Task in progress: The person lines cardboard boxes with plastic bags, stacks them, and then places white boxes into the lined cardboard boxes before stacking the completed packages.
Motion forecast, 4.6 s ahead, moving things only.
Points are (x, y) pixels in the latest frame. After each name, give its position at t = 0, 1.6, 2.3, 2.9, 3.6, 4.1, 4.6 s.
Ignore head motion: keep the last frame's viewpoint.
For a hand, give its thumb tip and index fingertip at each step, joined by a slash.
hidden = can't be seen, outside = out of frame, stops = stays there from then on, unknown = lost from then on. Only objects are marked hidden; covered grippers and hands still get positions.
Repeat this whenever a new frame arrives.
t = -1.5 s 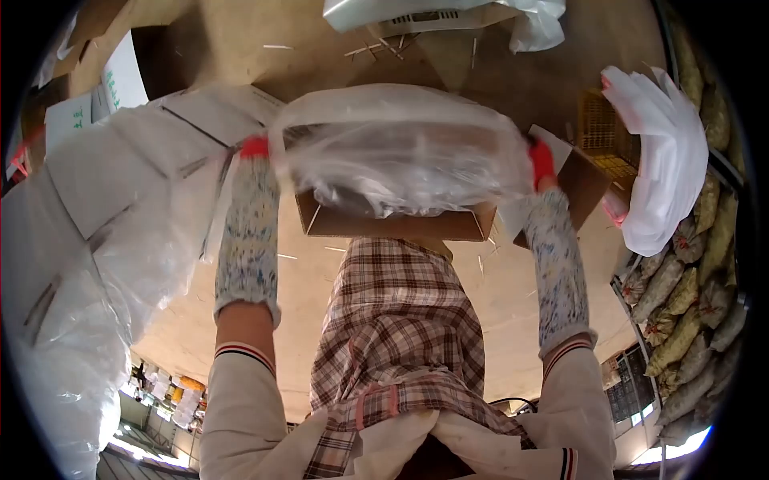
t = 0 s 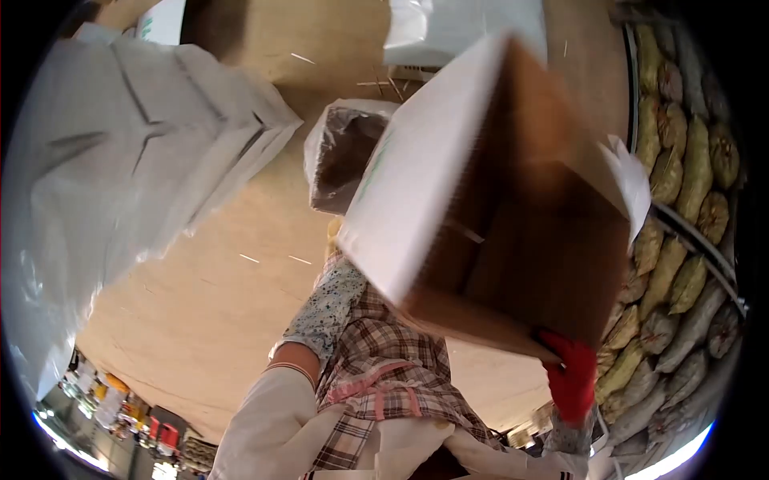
white cardboard box with brown interior: (493, 204) (389, 176) stops
clear plastic liner bag: hidden (526, 23) (499, 203) (405, 300) (377, 384) (352, 197) (405, 233)
left hand: (387, 241)/(388, 222) (425, 72)/(397, 45) (325, 252)/(343, 198) (360, 392)/(331, 321) (266, 403)/(242, 378) (193, 321)/(186, 298) (328, 288)/(328, 260)
right hand: (544, 350)/(541, 330) (579, 7)/(577, 7) (578, 203)/(585, 175) (476, 349)/(492, 305) (473, 399)/(424, 373) (612, 191)/(607, 154) (438, 156)/(425, 148)

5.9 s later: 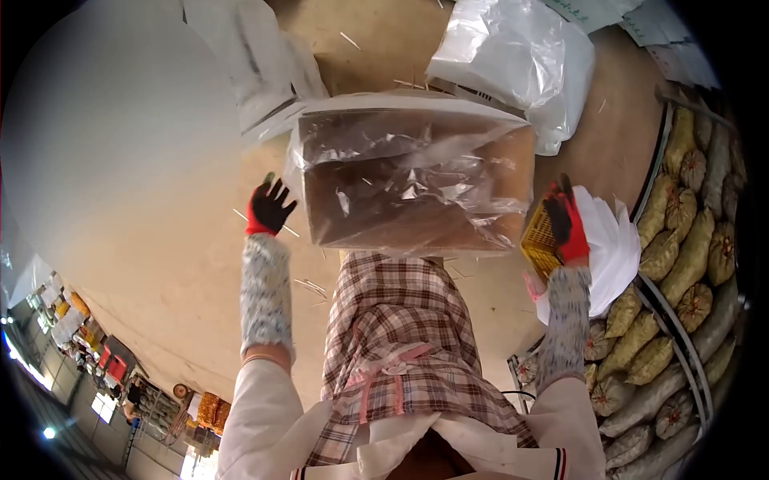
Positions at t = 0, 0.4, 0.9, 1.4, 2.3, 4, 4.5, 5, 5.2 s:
white cardboard box with brown interior: (415, 178) (388, 194) (421, 197) (498, 236) hidden hidden hidden hidden hidden
clear plastic liner bag: (415, 178) (407, 191) (428, 196) (517, 245) hidden hidden hidden hidden hidden
tall stack of lined white boxes: (144, 120) (144, 120) (144, 120) (144, 120) (144, 120) (144, 120) (110, 158) (89, 136) (94, 115)
left hand: (266, 186)/(277, 177) (333, 100)/(334, 91) (350, 100)/(364, 93) (348, 158)/(359, 165) unknown
right hand: (552, 199)/(548, 185) (471, 246)/(480, 238) (417, 265)/(414, 250) (512, 311)/(522, 299) unknown

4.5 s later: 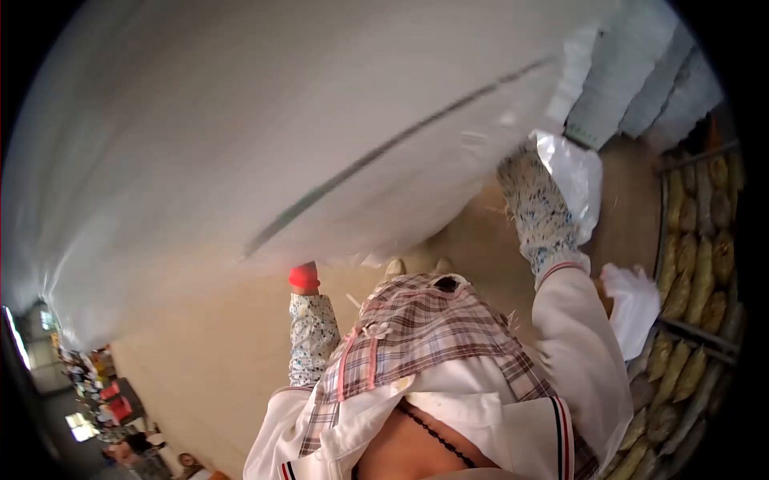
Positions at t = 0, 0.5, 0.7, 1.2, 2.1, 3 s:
tall stack of lined white boxes: (324, 198) (298, 168) (307, 156) (370, 180) (345, 202) (349, 184)
left hand: (285, 229)/(286, 230) (199, 252)/(194, 264) (155, 250)/(158, 260) (238, 230)/(224, 238) (263, 247)/(248, 251) (290, 216)/(271, 211)
right hand: (489, 93)/(480, 94) (465, 202)/(468, 199) (454, 231)/(457, 231) (480, 228)/(477, 225) (446, 228)/(455, 221) (457, 228)/(457, 228)

